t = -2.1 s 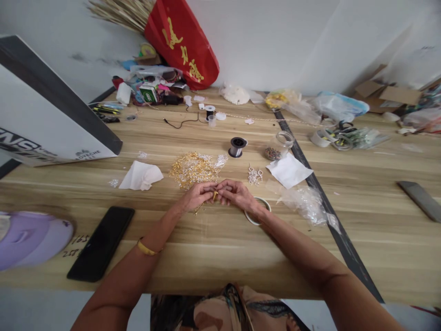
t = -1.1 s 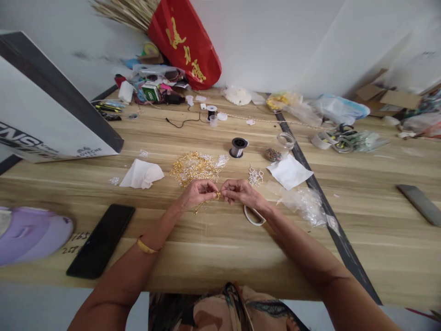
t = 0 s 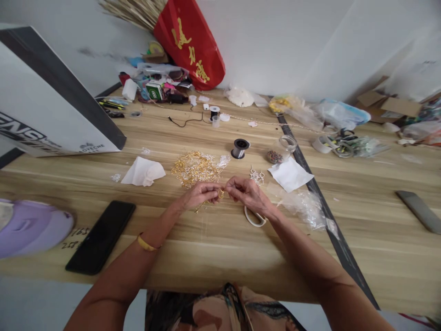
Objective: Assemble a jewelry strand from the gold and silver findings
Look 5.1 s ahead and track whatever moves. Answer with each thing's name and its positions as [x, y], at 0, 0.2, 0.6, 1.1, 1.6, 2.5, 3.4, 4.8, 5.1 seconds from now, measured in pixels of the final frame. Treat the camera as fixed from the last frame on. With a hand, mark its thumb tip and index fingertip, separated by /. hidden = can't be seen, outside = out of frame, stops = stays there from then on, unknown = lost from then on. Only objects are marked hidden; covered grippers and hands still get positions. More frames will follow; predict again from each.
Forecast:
gold beaded strand: [222, 193] [220, 196] [219, 199] [219, 199] [219, 201] [219, 198] [219, 187] [241, 172] [244, 167]
left hand: [220, 195]/[224, 191] [221, 199]/[224, 202] [221, 201]/[219, 202] [219, 192]/[216, 193] [222, 193]/[218, 195] [221, 191]/[218, 192] [214, 182]/[213, 183] [219, 189]/[222, 189] [217, 189]/[219, 190]
right hand: [226, 189]/[228, 194] [226, 191]/[227, 196] [225, 194]/[227, 198] [224, 196]/[226, 199] [222, 199]/[224, 200] [223, 200]/[222, 198] [220, 191]/[222, 193] [246, 167]/[244, 175] [253, 162]/[249, 168]

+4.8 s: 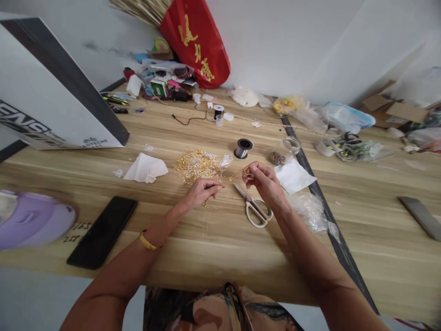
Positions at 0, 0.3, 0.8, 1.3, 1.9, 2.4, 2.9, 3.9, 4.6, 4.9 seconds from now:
gold beaded strand: [246, 172] [249, 167] [226, 191] [218, 190] [239, 177] [260, 165] [259, 172] stops
left hand: [223, 188]/[225, 188] [221, 188]/[222, 189] [229, 202]/[233, 186] [222, 180]/[233, 180] [220, 180]/[225, 185] [216, 183]/[218, 184] [216, 182]/[218, 183] [203, 183]/[205, 185] [207, 178]/[206, 178] [207, 178]/[205, 178]
right hand: [252, 167]/[249, 175] [259, 162]/[253, 168] [238, 184]/[233, 190] [234, 179]/[213, 185] [248, 169]/[245, 174] [276, 151]/[273, 156] [268, 166]/[266, 169] [202, 214]/[206, 215] stops

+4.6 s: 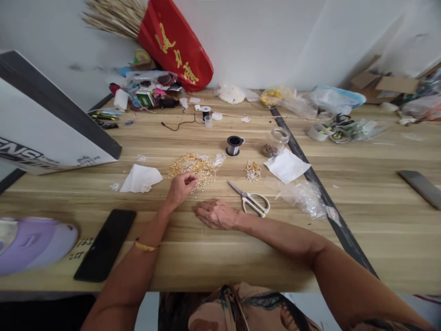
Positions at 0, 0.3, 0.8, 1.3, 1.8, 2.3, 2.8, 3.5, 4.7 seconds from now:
left hand: [199, 181]/[198, 181] [199, 181]/[198, 181] [201, 184]/[200, 181] [198, 180]/[199, 178] [180, 170]/[184, 164] [187, 183]/[187, 171] [195, 190]/[190, 175] [199, 194]/[193, 177] [196, 190]/[195, 175]
right hand: [198, 216]/[201, 216] [198, 216]/[200, 215] [199, 215]/[201, 216] [201, 203]/[200, 204] [207, 218]/[203, 196] [228, 218]/[230, 193] [216, 199]/[222, 177] [191, 205]/[197, 179] [194, 202]/[197, 179]

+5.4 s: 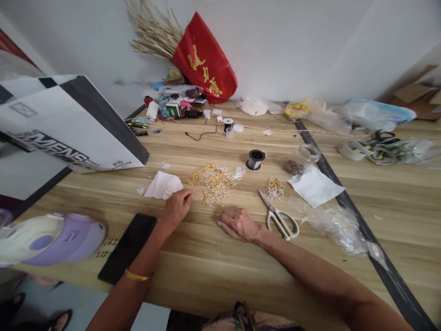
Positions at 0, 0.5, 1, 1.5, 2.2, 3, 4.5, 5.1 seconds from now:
left hand: [192, 195]/[195, 196] [201, 193]/[202, 195] [210, 192]/[212, 193] [213, 193]/[215, 195] [211, 191]/[211, 192] [206, 196]/[207, 195] [223, 198]/[222, 196] [223, 197]/[222, 195]
right hand: [219, 223]/[224, 226] [218, 225]/[224, 226] [218, 225]/[223, 225] [217, 225]/[223, 224] [218, 225]/[223, 226] [218, 226]/[223, 226] [223, 204]/[223, 199] [225, 200]/[225, 207]

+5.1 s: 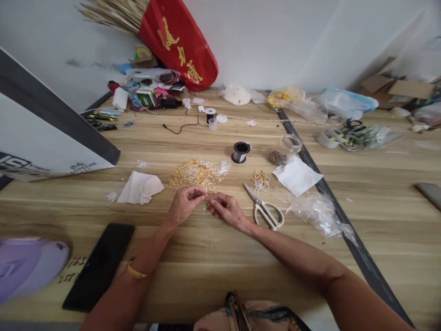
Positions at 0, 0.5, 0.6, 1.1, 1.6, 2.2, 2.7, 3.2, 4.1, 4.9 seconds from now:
left hand: [207, 197]/[207, 195] [204, 197]/[206, 195] [204, 198]/[206, 195] [205, 198]/[205, 194] [206, 200]/[206, 196] [198, 197]/[205, 195] [210, 206]/[212, 200] [207, 202]/[208, 202] [209, 208]/[207, 208] [210, 210]/[208, 209]

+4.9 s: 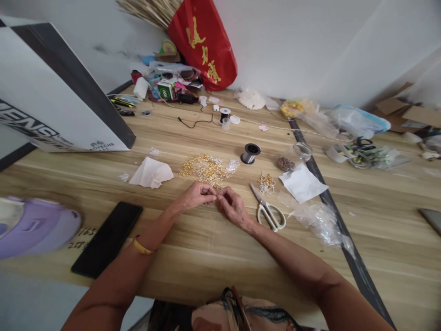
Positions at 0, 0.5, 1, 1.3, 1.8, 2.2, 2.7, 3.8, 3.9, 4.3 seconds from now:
white-handled scissors: [267, 210] [267, 210] [267, 210] [267, 210] [267, 210] [265, 204] [261, 209] [246, 212] stops
left hand: [218, 200]/[216, 199] [217, 198]/[214, 199] [217, 199]/[213, 201] [216, 200]/[213, 201] [215, 201]/[213, 202] [213, 197]/[210, 198] [212, 195]/[210, 194] [209, 190]/[207, 191] stops
right hand: [218, 197]/[220, 200] [215, 200]/[214, 195] [216, 200]/[215, 200] [217, 199]/[216, 200] [217, 200]/[217, 203] [234, 206]/[231, 202] [261, 215]/[261, 208] [269, 178]/[267, 178] [270, 176]/[268, 176] [271, 166]/[271, 167]

